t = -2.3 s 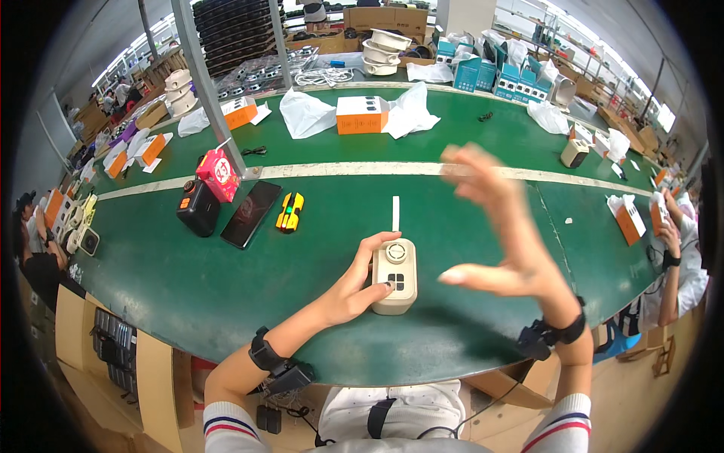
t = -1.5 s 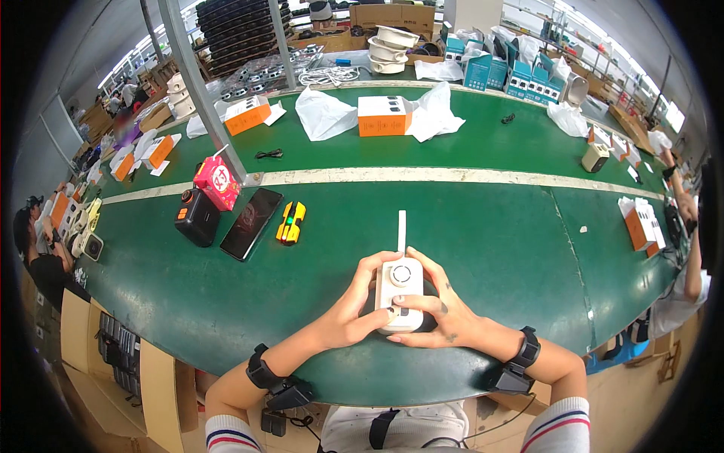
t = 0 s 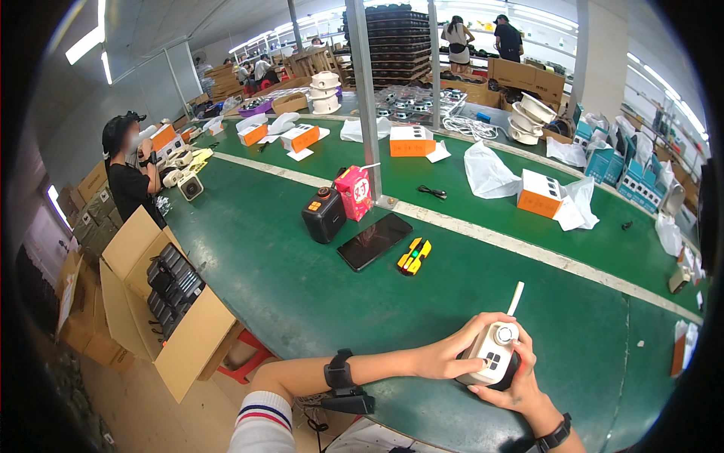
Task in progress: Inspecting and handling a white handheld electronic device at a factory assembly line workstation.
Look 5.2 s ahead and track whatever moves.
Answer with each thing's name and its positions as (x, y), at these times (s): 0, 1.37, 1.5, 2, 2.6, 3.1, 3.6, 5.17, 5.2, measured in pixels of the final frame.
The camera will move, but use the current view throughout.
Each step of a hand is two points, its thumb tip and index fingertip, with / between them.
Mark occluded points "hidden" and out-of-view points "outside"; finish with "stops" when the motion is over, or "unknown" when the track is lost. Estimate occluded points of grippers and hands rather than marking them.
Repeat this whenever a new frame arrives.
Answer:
cream-white portable speaker with strap: (493, 354) (493, 354) (493, 354) (491, 354) (490, 354) (489, 354) (489, 354) (522, 189) (524, 188)
left hand: (480, 366)/(507, 315) (476, 366)/(507, 315) (476, 367)/(507, 315) (475, 374)/(504, 321) (476, 389)/(504, 333) unknown
right hand: (470, 392)/(511, 343) (469, 391)/(510, 342) (470, 390)/(510, 341) (469, 392)/(493, 356) (472, 392)/(484, 369) (473, 390)/(487, 366) (470, 392)/(481, 368) (510, 193)/(535, 173) (512, 193)/(536, 173)

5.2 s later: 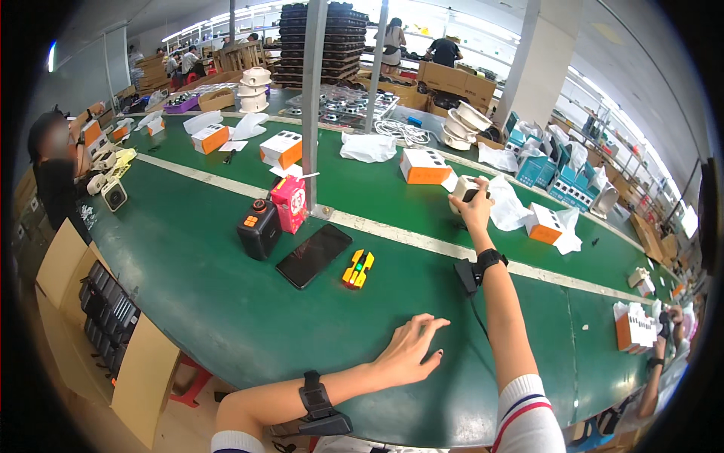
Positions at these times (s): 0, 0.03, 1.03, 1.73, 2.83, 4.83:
cream-white portable speaker with strap: (465, 196) (467, 195) (593, 266) stops
left hand: (437, 352)/(444, 319) (437, 353)/(444, 320) (437, 344)/(443, 322) (440, 344)/(445, 329) (435, 344)/(441, 326) (258, 241)/(245, 220)
right hand: (452, 199)/(477, 180) (452, 199)/(477, 180) (433, 336)/(429, 321) (442, 337)/(440, 330) (440, 341)/(440, 328) (437, 346)/(431, 337)

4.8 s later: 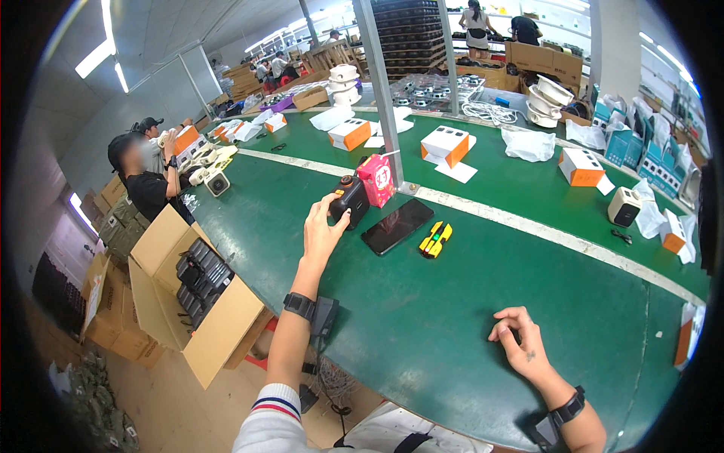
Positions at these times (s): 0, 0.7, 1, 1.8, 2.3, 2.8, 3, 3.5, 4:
black portable speaker with orange buttons: (348, 202) (350, 202) (351, 202) (344, 203) (342, 203) (301, 196) (295, 201) (292, 202) (214, 268)
left hand: (348, 214)/(336, 195) (348, 214)/(340, 192) (352, 216)/(340, 192) (348, 218)/(324, 194) (346, 213)/(327, 205) (284, 207)/(307, 197) (281, 209)/(303, 198) (278, 211)/(302, 200) (210, 269)/(215, 268)

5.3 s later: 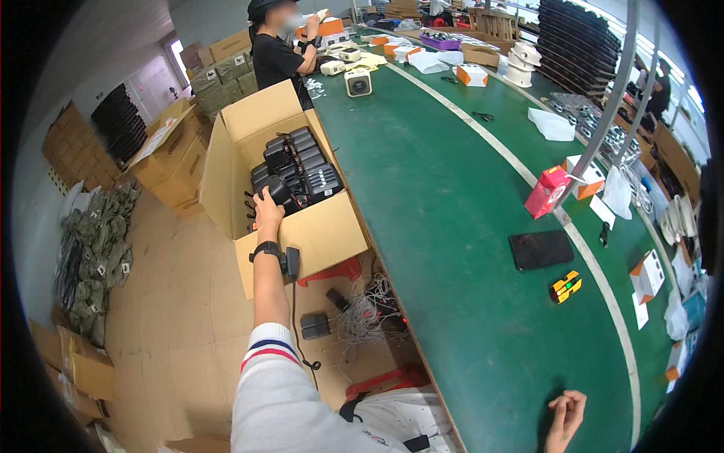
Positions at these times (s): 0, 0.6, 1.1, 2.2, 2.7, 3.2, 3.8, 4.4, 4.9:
left hand: (280, 209)/(266, 185) (274, 203)/(269, 196) (273, 198)/(273, 197) (551, 369)/(577, 352) (539, 364)/(551, 354) (544, 355)/(542, 348) (547, 357)/(545, 346) (530, 389)/(555, 383) (534, 389)/(553, 393)
right hand: (564, 401)/(566, 392) (556, 399)/(559, 386) (559, 390)/(559, 385) (551, 363)/(553, 353) (551, 358)/(549, 348) (553, 355)/(557, 338) (551, 360)/(565, 330) (550, 385)/(555, 336) (554, 388)/(533, 346)

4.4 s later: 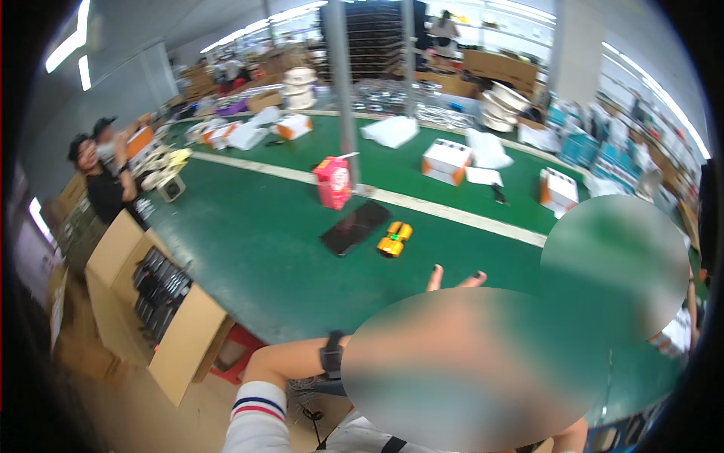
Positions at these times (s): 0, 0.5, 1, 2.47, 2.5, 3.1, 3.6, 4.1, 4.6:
left hand: (475, 360)/(495, 339) (479, 357)/(500, 348) (477, 357)/(490, 347) (471, 335)/(486, 326) (471, 335)/(486, 326) (477, 334)/(479, 341) (476, 337)/(484, 343) (472, 351)/(467, 352) (469, 370)/(462, 372)
right hand: (487, 347)/(467, 300) (497, 344)/(452, 322) (490, 338)/(450, 318) (476, 328)/(443, 324) (476, 328)/(443, 324) (482, 324)/(442, 325) (479, 332)/(437, 329) (461, 356)/(438, 338) (450, 364)/(446, 334)

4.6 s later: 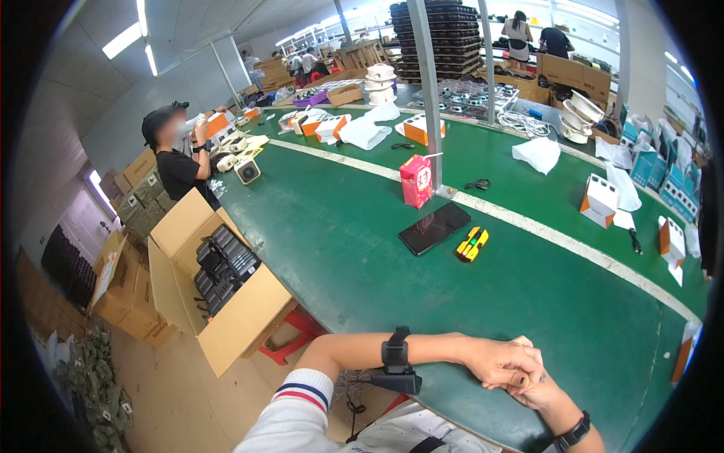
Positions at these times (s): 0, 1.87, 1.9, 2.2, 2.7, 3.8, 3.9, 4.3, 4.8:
yellow and black toy car: (472, 243) (477, 244) (479, 245) (514, 281) (524, 321) (515, 319) stops
left hand: (520, 392)/(512, 394) (473, 254)/(463, 240) (474, 255)/(466, 239) (505, 287)/(511, 273) (514, 326)/(526, 313) (508, 315)/(508, 308) (509, 310)/(509, 308) (510, 312)/(511, 310) (509, 316)/(511, 312)
right hand: (503, 383)/(505, 351) (507, 353)/(492, 354) (507, 353)/(492, 352) (528, 331)/(548, 294) (529, 328)/(530, 319) (517, 328)/(517, 321) (514, 328)/(516, 322) (513, 330)/(518, 323) (501, 329)/(515, 321)

